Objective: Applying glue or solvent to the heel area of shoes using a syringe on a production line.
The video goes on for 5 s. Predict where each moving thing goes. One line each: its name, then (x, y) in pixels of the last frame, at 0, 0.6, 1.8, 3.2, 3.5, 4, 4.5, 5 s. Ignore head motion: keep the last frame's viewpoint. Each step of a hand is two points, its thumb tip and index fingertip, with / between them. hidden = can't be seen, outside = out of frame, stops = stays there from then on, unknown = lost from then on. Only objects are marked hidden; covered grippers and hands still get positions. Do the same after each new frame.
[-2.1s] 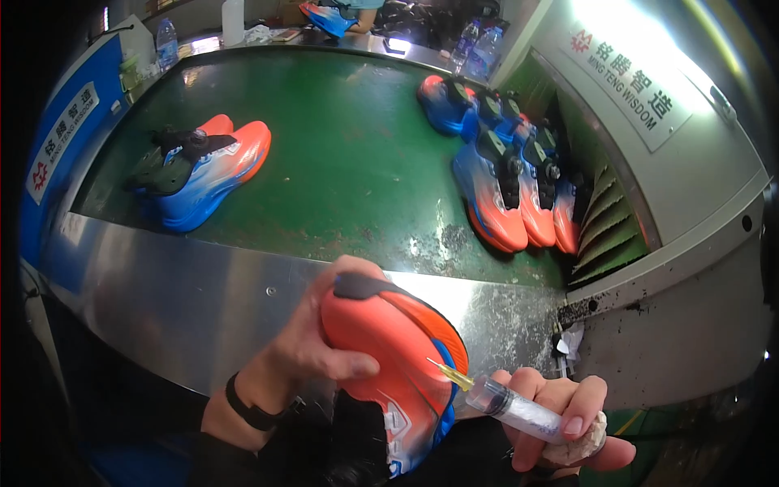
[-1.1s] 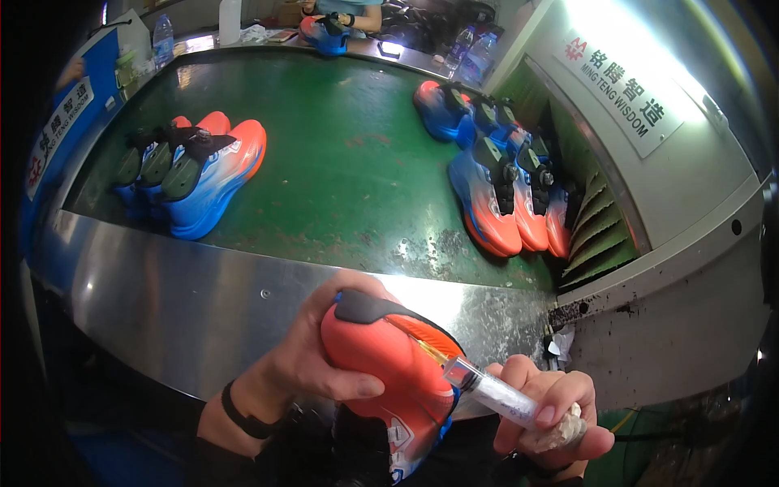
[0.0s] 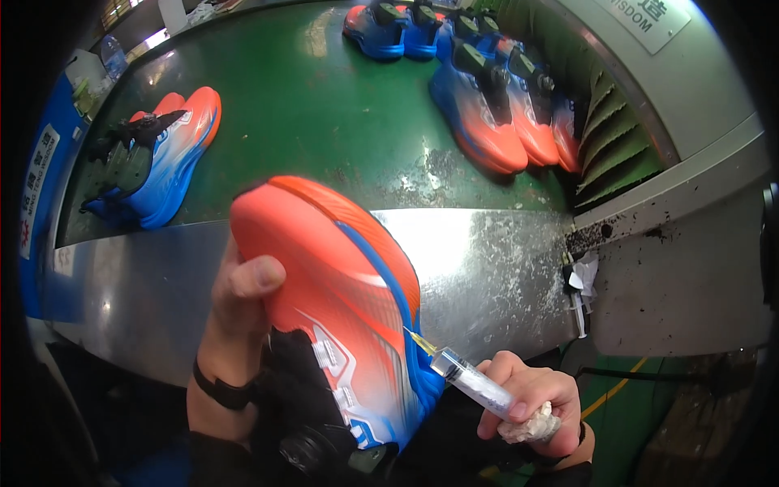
clear syringe with yellow needle and taped grip: (480, 387) (467, 418) (424, 381) (519, 469) (521, 465) (497, 457) (485, 453) (478, 453)
orange and blue sneaker: (347, 323) (319, 317) (304, 343) (363, 349) (374, 341) (381, 331) (384, 318) (383, 318)
left hand: (279, 275)/(303, 198) (249, 201)/(279, 192) (225, 413)/(236, 365) (422, 434)/(448, 414) (441, 418)/(463, 397) (456, 403)/(473, 382) stops
right hand: (580, 445)/(510, 420) (544, 467)/(491, 445) (438, 458)/(429, 411) outside outside outside/(486, 484) (465, 479)/(471, 475) (463, 481)/(467, 475)

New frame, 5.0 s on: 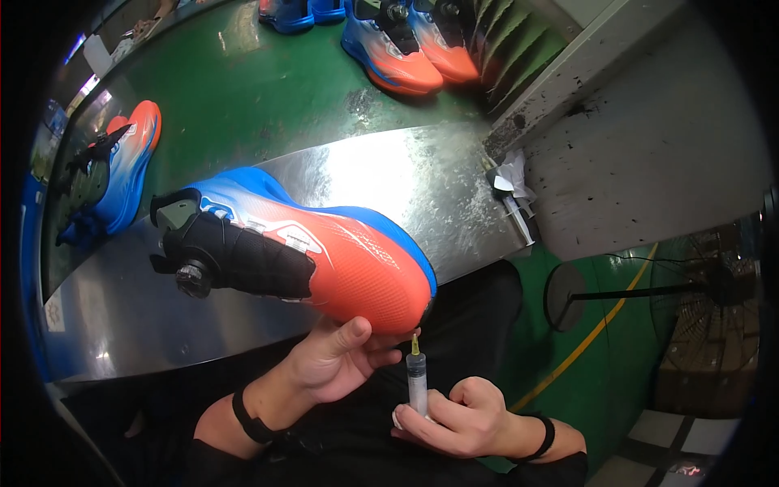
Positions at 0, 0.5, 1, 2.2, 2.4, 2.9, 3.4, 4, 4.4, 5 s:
clear syringe with yellow needle and taped grip: (417, 384) (478, 272) (472, 215) (396, 133) (389, 136) (406, 114) (382, 148) (392, 53) (400, 65) (459, 112)
orange and blue sneaker: (298, 253) (254, 297) (323, 51) stops
orange and blue sneaker: (119, 170) (119, 170) (119, 170) (119, 170) (119, 170) (119, 170) (119, 170) (119, 170) (120, 173) (154, 195)
left hand: (358, 319)/(391, 295) (227, 399)/(243, 337) (221, 125)/(244, 124) (81, 245)/(93, 237) (78, 247)/(86, 235) (77, 250)/(86, 239) (81, 250)/(92, 239) (83, 236)/(91, 235) (85, 229)/(93, 231) (123, 253)/(138, 279)
right hand: (410, 420)/(406, 410) (447, 341)/(465, 294) (452, 279)/(457, 231) (414, 177)/(389, 151) (408, 177)/(384, 158) (420, 167)/(401, 132) (405, 185)/(379, 167) (393, 79)/(387, 50) (404, 88)/(392, 63) (445, 157)/(452, 109)

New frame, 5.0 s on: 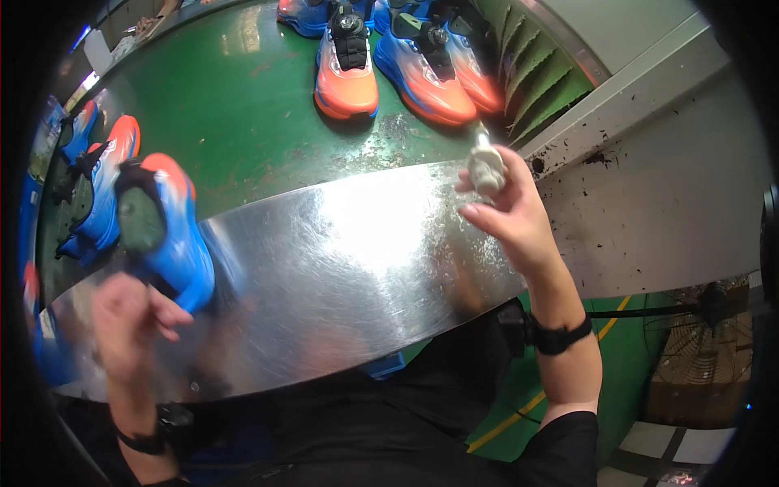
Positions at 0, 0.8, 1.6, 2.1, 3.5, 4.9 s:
clear syringe with yellow needle and taped grip: (484, 158) (507, 295) (377, 298) (237, 290) (301, 289) (375, 366)
orange and blue sneaker: (167, 231) (241, 276) (266, 277) (272, 296) (258, 286) (222, 316)
left hand: (134, 283)/(149, 309) (177, 177)/(191, 182) (182, 265)/(199, 174) (202, 318)/(187, 207) (169, 273)/(183, 182) (123, 233)/(145, 223)
right hand: (467, 206)/(477, 153) (502, 340)/(501, 301) (528, 426)/(427, 312) (483, 450)/(261, 332) (456, 363)/(345, 321) (448, 426)/(398, 394)

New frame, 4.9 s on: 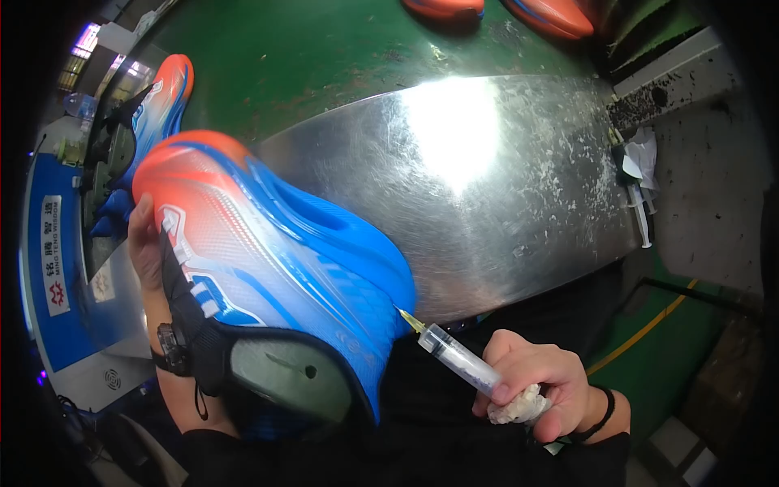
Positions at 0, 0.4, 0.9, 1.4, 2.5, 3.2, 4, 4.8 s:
clear syringe with yellow needle and taped grip: (465, 362) (430, 324) (401, 321) (390, 369) (521, 461) (534, 434) (504, 400) (570, 326)
orange and blue sneaker: (274, 274) (265, 266) (272, 271) (328, 278) (336, 273) (365, 255) (367, 224) (341, 58)
left hand: (142, 206)/(168, 187) (162, 292)/(180, 268) (198, 354)/(216, 310) (294, 403)/(313, 335) (394, 386)/(430, 345) (436, 340)/(475, 303) (444, 327)/(488, 290) (287, 165)/(336, 123)
right hand: (544, 451)/(490, 403) (462, 436)/(442, 373) (417, 429)/(404, 367) (435, 475)/(416, 402) outside outside/(520, 486) (475, 436)/(481, 433) (532, 407)/(553, 352)

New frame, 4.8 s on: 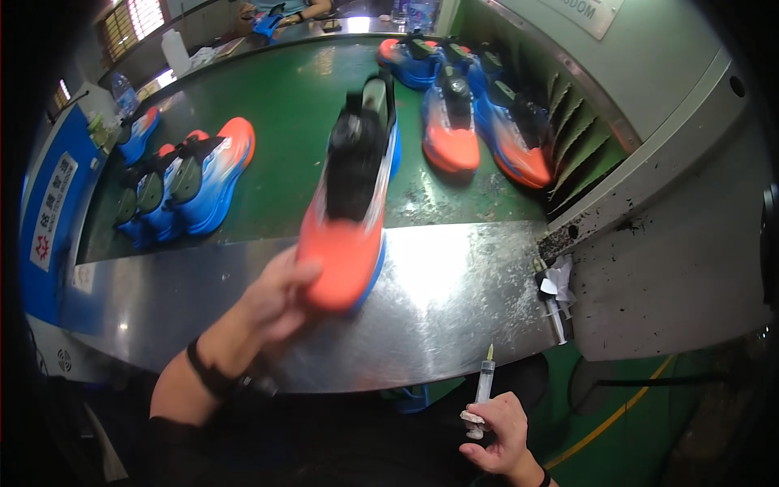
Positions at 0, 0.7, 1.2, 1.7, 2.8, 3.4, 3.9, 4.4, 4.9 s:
clear syringe with yellow needle and taped grip: (483, 390) (544, 326) (541, 341) (524, 350) (428, 340) (277, 324) (258, 319) (287, 319) (333, 323)
orange and blue sneaker: (353, 195) (418, 136) stops
orange and blue sneaker: (213, 178) (213, 178) (214, 186) (336, 295) (304, 312) (315, 328) (312, 330) (306, 324) (299, 321)
left hand: (318, 263)/(344, 242) (161, 202)/(177, 204) (170, 200)/(172, 214) (329, 386)/(322, 402) (241, 295)/(253, 220) (263, 353)/(246, 254) (260, 356)/(244, 256) (252, 343)/(241, 247) (237, 316)/(241, 231)
right hand: (455, 447)/(471, 409) (547, 359)/(543, 346) (544, 370)/(542, 362) (508, 397)/(514, 365) (478, 472)/(451, 370) (364, 443)/(285, 357) (305, 426)/(275, 357) (368, 412)/(316, 361) (433, 391)/(367, 359)

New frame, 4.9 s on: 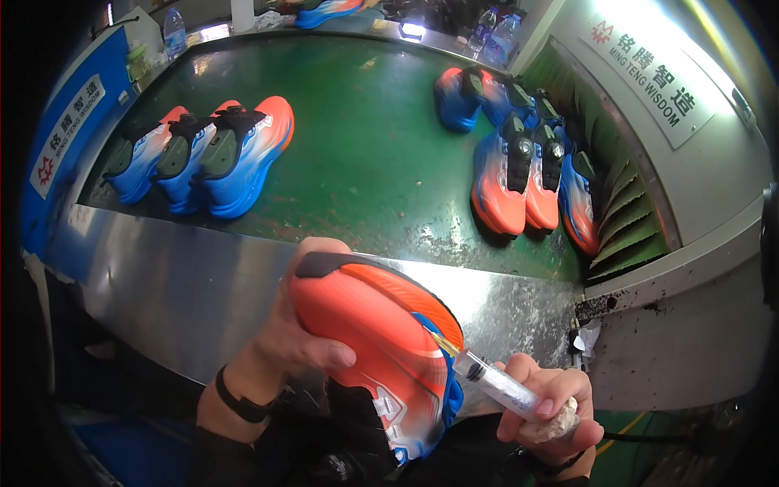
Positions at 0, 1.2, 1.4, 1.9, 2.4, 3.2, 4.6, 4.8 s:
clear syringe with yellow needle and taped grip: (504, 388) (482, 427) (482, 435) (470, 419) (451, 403) (436, 442) outside (493, 486)
orange and blue sneaker: (383, 359) (358, 337) (319, 342) (297, 357) (301, 357) (357, 363) (427, 387) (431, 386)
left hand: (354, 366)/(347, 255) (298, 243)/(322, 227) (245, 226)/(253, 212) (232, 259)/(247, 254) (217, 386)/(230, 352) (319, 475)/(343, 428) (453, 437)/(471, 416) (460, 433)/(476, 417)
right hand: (610, 432)/(541, 418) (546, 462)/(500, 449) (540, 469)/(494, 453) (507, 470)/(479, 439) (456, 464)/(453, 426) outside/(445, 468) outside outside

